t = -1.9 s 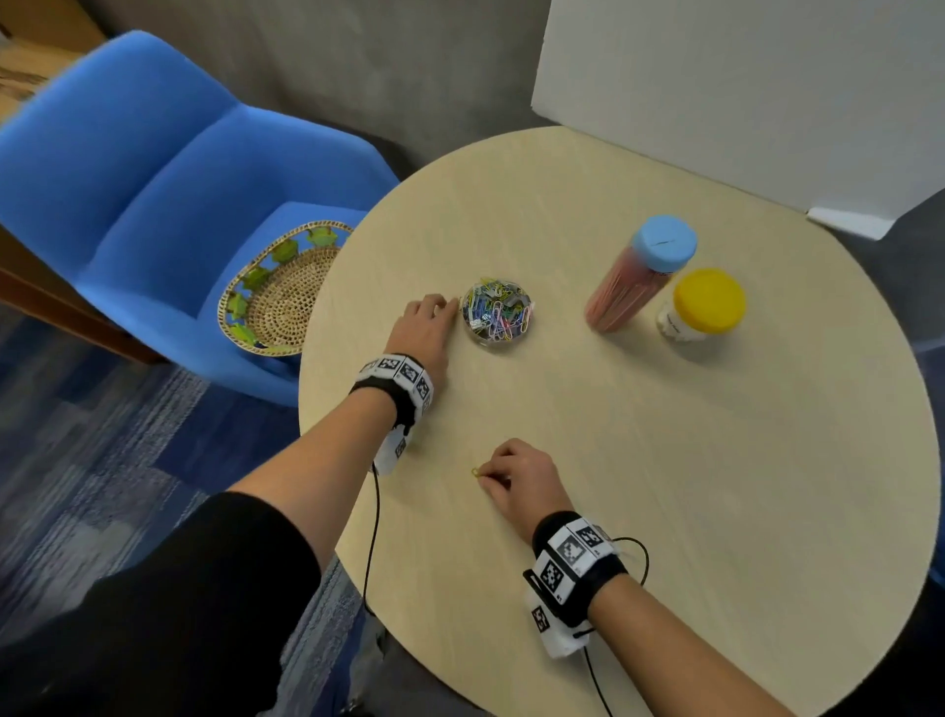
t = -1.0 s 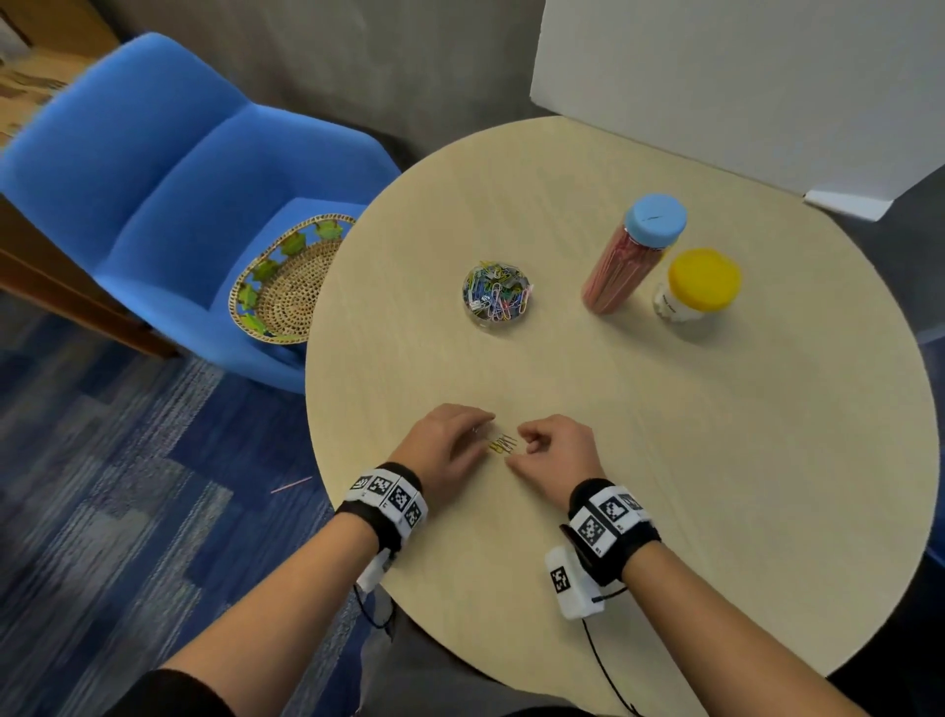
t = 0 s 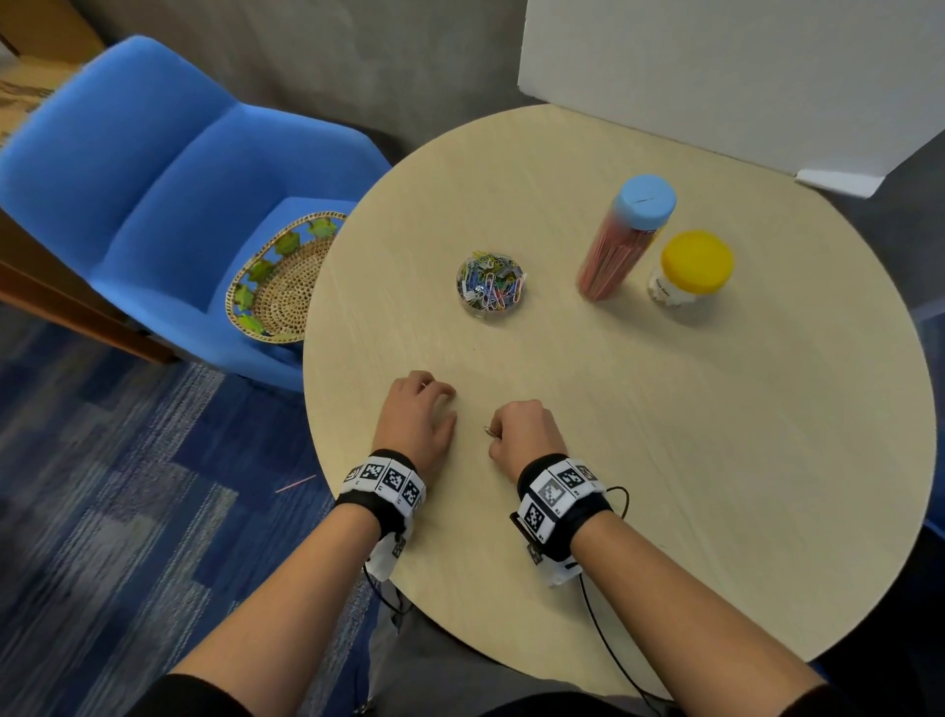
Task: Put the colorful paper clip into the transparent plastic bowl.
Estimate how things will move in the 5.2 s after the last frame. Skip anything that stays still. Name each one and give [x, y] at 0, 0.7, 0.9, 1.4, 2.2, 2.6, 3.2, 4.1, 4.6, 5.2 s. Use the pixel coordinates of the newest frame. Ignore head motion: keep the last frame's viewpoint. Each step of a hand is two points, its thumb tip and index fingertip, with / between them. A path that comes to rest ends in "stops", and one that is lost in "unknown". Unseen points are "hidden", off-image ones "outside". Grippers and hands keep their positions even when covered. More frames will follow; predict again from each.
small bunch of colorful paper clips: [489, 430] [531, 421] [519, 450] [507, 446] [526, 339] hidden hidden hidden hidden hidden
yellow paper clip: hidden [519, 452] [519, 452] [519, 452] [519, 452] [519, 452] [519, 452] [499, 321] [487, 239] hidden
left hand: [453, 413]/[453, 392] [449, 392]/[419, 331] [451, 392]/[419, 331] [450, 392]/[420, 332] [450, 395]/[421, 332] [451, 393]/[420, 330] [451, 394]/[419, 331] [460, 317]/[455, 320] [483, 247]/[482, 251] [520, 270]/[522, 272]
right hand: [504, 433]/[497, 432] [536, 434]/[532, 426] [532, 457]/[523, 454] [504, 447]/[513, 455] [527, 334]/[526, 325] [476, 278]/[464, 272] [480, 292]/[468, 295] [498, 374]/[537, 317] stops

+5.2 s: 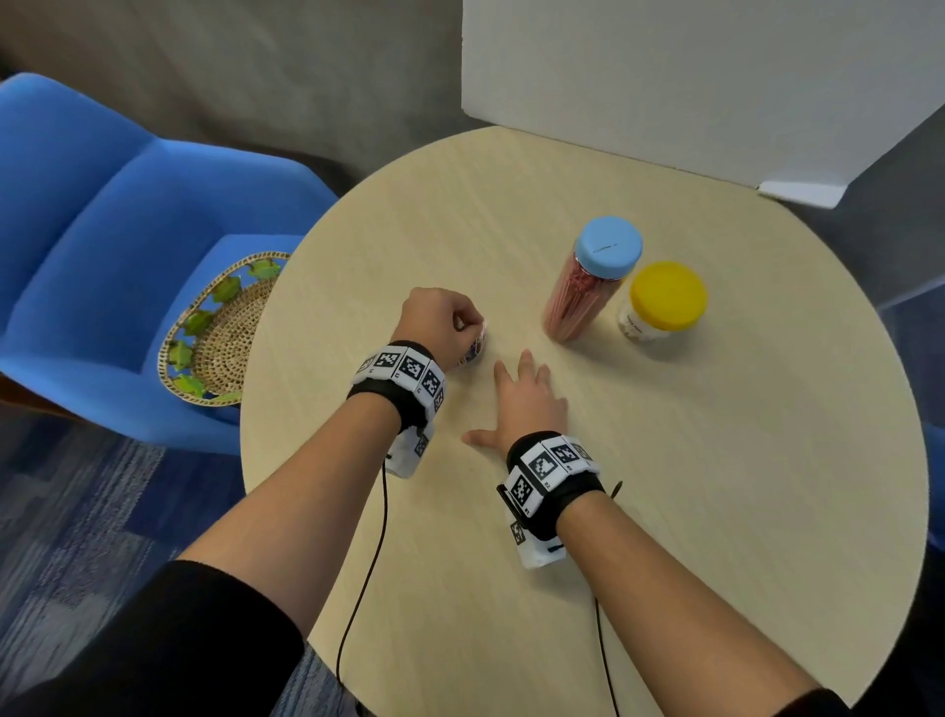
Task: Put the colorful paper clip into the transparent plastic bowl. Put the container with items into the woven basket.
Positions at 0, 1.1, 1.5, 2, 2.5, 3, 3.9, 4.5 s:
woven basket with green leaf rim: [229, 331] [229, 331] [249, 330] [268, 333] [76, 126] [327, 62] [593, 486] [591, 490]
left hand: [478, 322]/[481, 323] [243, 334]/[228, 307] [200, 378]/[155, 373] [201, 377]/[195, 385] [44, 264]/[40, 249] [67, 115]/[61, 96] [472, 401]/[467, 382] [468, 378]/[477, 307]
right hand: [466, 438]/[502, 364] [363, 465]/[348, 400] [300, 418]/[299, 352] [301, 422]/[301, 357] [302, 419]/[293, 351] outside [721, 556]/[729, 536] [607, 496]/[602, 460]

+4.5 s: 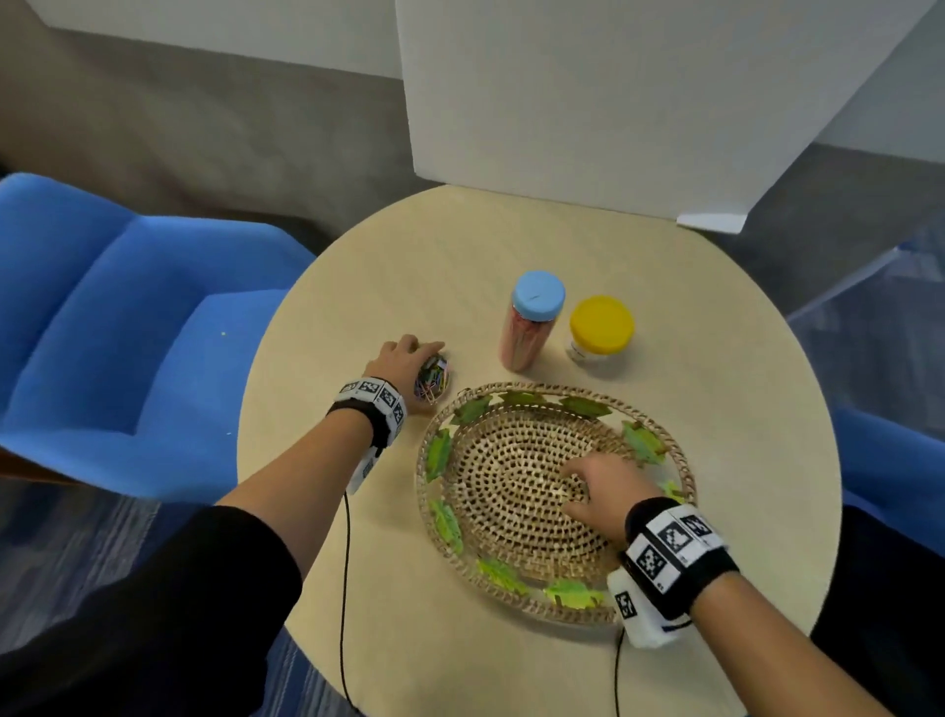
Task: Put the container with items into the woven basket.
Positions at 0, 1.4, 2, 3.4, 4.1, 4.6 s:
transparent plastic bowl of paper clips: [430, 377] [525, 461] [507, 464] stops
woven basket with green leaf rim: [546, 498] [546, 498] [546, 498] [546, 498] [551, 496] [553, 454]
white jar with yellow lid: [600, 331] [604, 426] [590, 464] [609, 461] stops
tall tube of pink sticks with blue lid: [530, 321] [530, 321] [530, 321] [577, 512] [576, 499] [576, 499]
left hand: [438, 411]/[441, 348] [495, 490]/[538, 432] [524, 337]/[508, 243] [577, 550]/[615, 488] [449, 453]/[431, 407] [440, 416]/[432, 409]
right hand: [563, 502]/[558, 472] [601, 465]/[584, 388] [579, 500]/[576, 423] [647, 479]/[639, 469] [660, 499]/[677, 479] [671, 449]/[673, 452]

